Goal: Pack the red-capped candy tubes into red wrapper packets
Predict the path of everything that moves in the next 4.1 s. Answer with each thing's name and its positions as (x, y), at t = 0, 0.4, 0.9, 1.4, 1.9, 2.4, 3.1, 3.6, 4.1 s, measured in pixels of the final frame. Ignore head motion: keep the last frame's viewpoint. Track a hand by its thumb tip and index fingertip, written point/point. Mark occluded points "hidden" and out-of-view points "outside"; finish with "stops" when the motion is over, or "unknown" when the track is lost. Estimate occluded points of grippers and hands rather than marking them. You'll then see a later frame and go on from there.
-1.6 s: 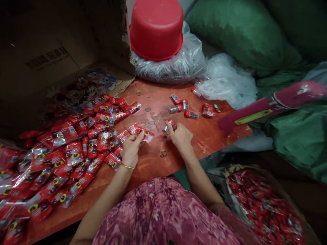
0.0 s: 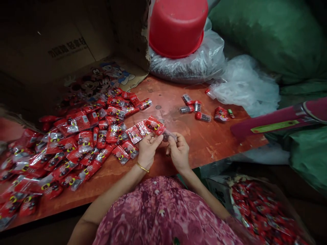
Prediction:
red-capped candy tube: (167, 134) (161, 134) (135, 124) hidden hidden hidden hidden hidden hidden
red-capped candy tube: (186, 110) (186, 110) (186, 110) (183, 108) (179, 125) stops
red-capped candy tube: (188, 100) (188, 100) (188, 100) (186, 98) (178, 114) stops
red-capped candy tube: (203, 117) (203, 117) (203, 117) (204, 114) (204, 121) (205, 131) stops
red-capped candy tube: (197, 106) (197, 106) (197, 106) (193, 111) (189, 116) (188, 119) stops
red wrapper packet: (156, 127) (151, 127) (132, 120) hidden hidden hidden hidden hidden hidden
red wrapper packet: hidden hidden hidden (147, 128) (148, 130) (148, 132) (147, 132) (149, 130) (161, 128)
left hand: (163, 134)/(160, 133) (161, 130)/(162, 135) (139, 118)/(139, 123) (110, 103)/(120, 105) (149, 134)/(151, 131) (147, 134)/(149, 132) (147, 133)/(150, 132) (152, 130)/(147, 135) (151, 128)/(149, 121)
right hand: (169, 137)/(169, 137) (160, 137)/(161, 137) (157, 131)/(158, 128) (183, 107)/(187, 100) (180, 127)/(182, 119) (156, 136)/(157, 131) (155, 137)/(155, 132) (155, 131)/(153, 133) (165, 128)/(164, 135)

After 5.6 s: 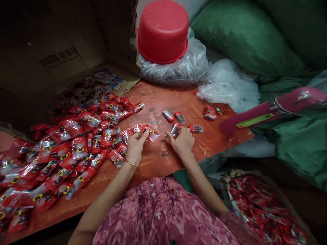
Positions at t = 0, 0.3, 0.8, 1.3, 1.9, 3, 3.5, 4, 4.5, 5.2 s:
red-capped candy tube: (175, 129) (174, 130) (162, 143) (156, 140) (153, 136) hidden hidden hidden hidden hidden
red-capped candy tube: (169, 116) (169, 116) (169, 116) (169, 116) (169, 116) (165, 129) (169, 128) (169, 128) (172, 134) (165, 144)
red wrapper packet: hidden hidden hidden hidden (137, 129) (145, 134) (147, 127) (147, 132) (149, 131) (151, 136)
left hand: (150, 131)/(146, 138) (147, 128)/(145, 135) (150, 131)/(147, 138) (153, 133)/(152, 135) (156, 134)/(156, 141) (146, 135)/(147, 130) (150, 127)/(148, 129) (148, 129)/(146, 132) (149, 127)/(147, 132) (150, 131)/(148, 136)
right hand: (167, 131)/(178, 129) (175, 132)/(174, 131) (166, 141)/(161, 142) (161, 141)/(156, 139) (156, 137)/(154, 138) (168, 134)/(163, 129) (150, 131)/(149, 134) (155, 129)/(153, 134) (169, 138)/(174, 132) (163, 145)/(162, 145)

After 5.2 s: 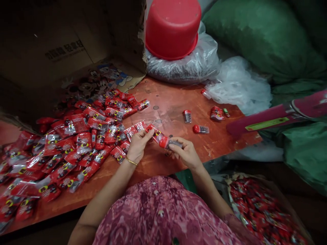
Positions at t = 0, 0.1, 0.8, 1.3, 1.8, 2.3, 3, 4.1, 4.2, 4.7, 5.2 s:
red-capped candy tube: (170, 144) (167, 142) (159, 135) (156, 135) (155, 132) (159, 132) (162, 139) hidden hidden hidden hidden
red wrapper packet: (156, 135) (155, 134) (149, 127) (144, 126) (148, 126) (159, 128) (162, 138) hidden hidden hidden hidden
red wrapper packet: hidden hidden hidden hidden hidden (141, 129) (141, 129) (156, 124) (156, 125) (157, 128) (158, 127)
left hand: (156, 130)/(153, 134) (156, 130)/(154, 133) (158, 130)/(154, 132) (153, 128)/(152, 131) (156, 131)/(155, 134) (163, 136)/(162, 136) (160, 142)/(163, 137) unknown
right hand: (167, 145)/(166, 144) (166, 143)/(165, 143) (158, 135)/(157, 138) (157, 139)/(157, 139) (156, 136)/(155, 137) (165, 133)/(162, 131) (163, 140)/(162, 141) (143, 140)/(138, 131) (147, 141)/(143, 131) (180, 122)/(181, 116) (175, 125)/(173, 122)

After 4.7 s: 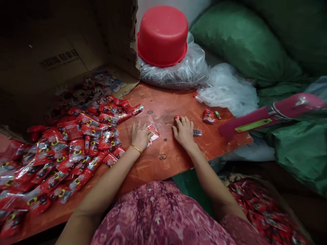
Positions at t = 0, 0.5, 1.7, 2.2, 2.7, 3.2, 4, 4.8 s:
red-capped candy tube: (195, 132) (195, 132) (195, 132) (195, 132) (189, 139) (176, 147) (159, 141) hidden
red wrapper packet: (152, 132) (153, 132) (160, 130) (158, 135) (159, 133) (162, 139) (150, 131) (76, 136)
left hand: (153, 133)/(152, 133) (155, 132)/(154, 133) (158, 131)/(157, 134) (162, 131)/(159, 134) (161, 130)/(159, 134) (165, 137)/(160, 142) (158, 136)/(157, 138) (86, 138)/(73, 139)
right hand: (174, 126)/(175, 120) (169, 129)/(167, 126) (165, 130)/(162, 137) (171, 136)/(167, 136) (188, 142)/(185, 138) (173, 150)/(170, 148) (158, 144)/(157, 143) (160, 137)/(160, 138)

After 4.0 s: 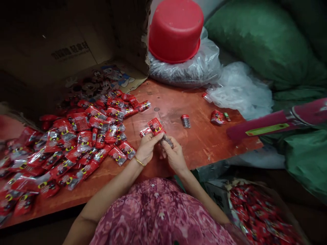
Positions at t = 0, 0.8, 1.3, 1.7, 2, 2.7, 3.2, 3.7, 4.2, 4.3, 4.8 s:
red-capped candy tube: (185, 121) (185, 121) (185, 121) (185, 121) (185, 121) (185, 121) (181, 132) (176, 144) (175, 147) (176, 147) (162, 141)
red wrapper packet: (156, 127) (84, 127) hidden hidden hidden hidden hidden hidden hidden hidden hidden
red wrapper packet: hidden (157, 128) (157, 127) (157, 126) (162, 125) (162, 127) (159, 126) (164, 135) (167, 137) (167, 135) (155, 136)
left hand: (165, 133)/(163, 135) (93, 130)/(81, 130) (155, 133)/(156, 128) (160, 127)/(154, 119) (163, 125)/(162, 130) (164, 126)/(159, 131) (159, 123)/(158, 128) (164, 132)/(161, 135) (176, 141)/(168, 138) (178, 142)/(168, 138) (171, 140)/(165, 141)
right hand: (164, 141)/(163, 140) (166, 134)/(166, 136) (159, 132)/(158, 130) (164, 130)/(161, 130) (165, 130)/(164, 125) (173, 126)/(168, 129) (184, 132)/(179, 131) (179, 142)/(174, 146) (179, 148)/(172, 145) (178, 148)/(171, 145) (169, 146)/(163, 143)

